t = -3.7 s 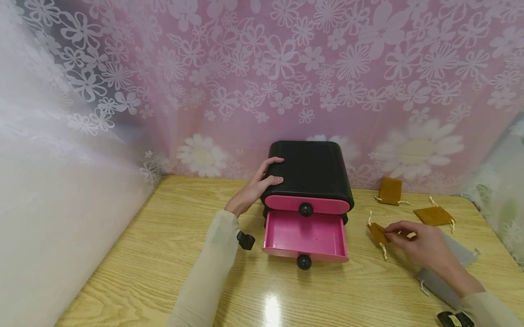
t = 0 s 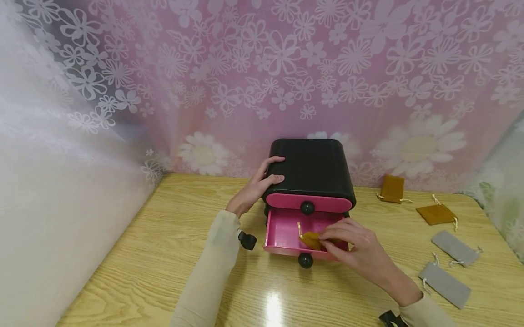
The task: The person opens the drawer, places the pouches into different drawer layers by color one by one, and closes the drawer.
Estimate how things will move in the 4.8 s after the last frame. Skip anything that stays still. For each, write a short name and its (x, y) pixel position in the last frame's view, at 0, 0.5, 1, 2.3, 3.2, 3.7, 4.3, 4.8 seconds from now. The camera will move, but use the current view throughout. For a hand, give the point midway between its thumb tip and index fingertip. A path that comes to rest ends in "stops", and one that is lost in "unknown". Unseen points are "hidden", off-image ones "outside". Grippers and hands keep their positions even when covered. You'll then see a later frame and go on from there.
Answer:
right hand: (326, 243) (329, 240) (341, 233) (381, 206) (409, 197) (418, 195) (429, 194) (435, 201)

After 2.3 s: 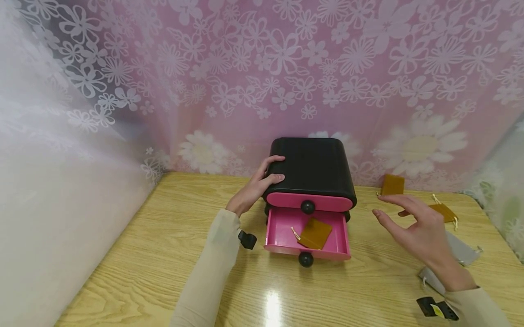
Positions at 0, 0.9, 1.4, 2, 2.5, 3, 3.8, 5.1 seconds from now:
brown drawstring pouch: (440, 212) (440, 212) (440, 212) (440, 212) (440, 212) (434, 213) (429, 216) (418, 210)
right hand: (382, 206) (409, 198) (419, 196) (429, 195) (435, 202) (442, 209) (438, 215) (429, 208)

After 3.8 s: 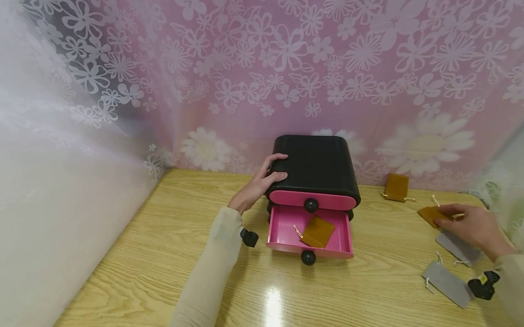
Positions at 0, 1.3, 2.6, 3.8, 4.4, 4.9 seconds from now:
brown drawstring pouch: (435, 216) (424, 210) (397, 222) (380, 227) (371, 229) (362, 229)
right hand: (443, 216) (433, 208) (409, 223) (392, 231) (384, 233) (376, 234)

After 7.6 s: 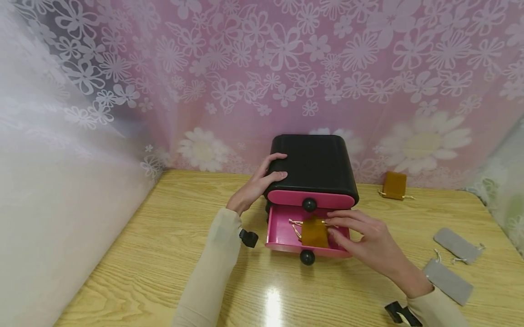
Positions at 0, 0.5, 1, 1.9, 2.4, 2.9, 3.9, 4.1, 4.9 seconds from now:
right hand: (334, 231) (343, 227) (358, 215) (378, 196) (395, 192) (401, 187) (409, 184) (409, 184) (402, 184)

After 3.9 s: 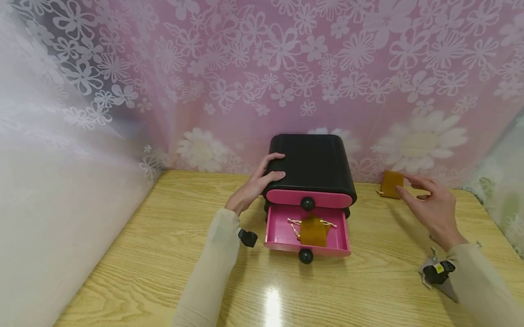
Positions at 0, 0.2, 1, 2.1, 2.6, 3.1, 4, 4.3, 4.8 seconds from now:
brown drawstring pouch: (392, 184) (392, 184) (392, 184) (389, 188) (387, 193) (386, 196) (387, 201) (386, 202) (383, 205)
right hand: (406, 183) (406, 183) (400, 183) (393, 189) (391, 195) (390, 197) (392, 202) (391, 203) (389, 208)

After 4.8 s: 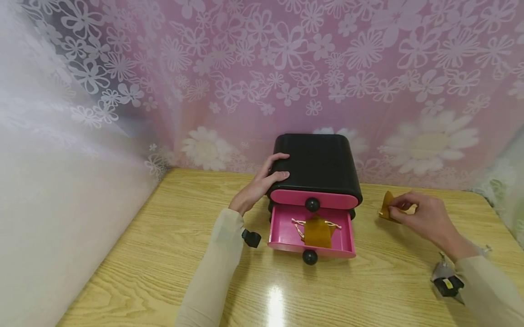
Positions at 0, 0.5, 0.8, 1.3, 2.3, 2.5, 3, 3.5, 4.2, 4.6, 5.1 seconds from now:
brown drawstring pouch: (390, 207) (388, 214) (383, 216) (377, 220) (362, 223) (356, 223) (337, 224) (324, 226) (319, 229) stops
right hand: (395, 209) (394, 216) (390, 218) (384, 224) (370, 227) (365, 227) (346, 230) (333, 233) (328, 235) (330, 235) (336, 235)

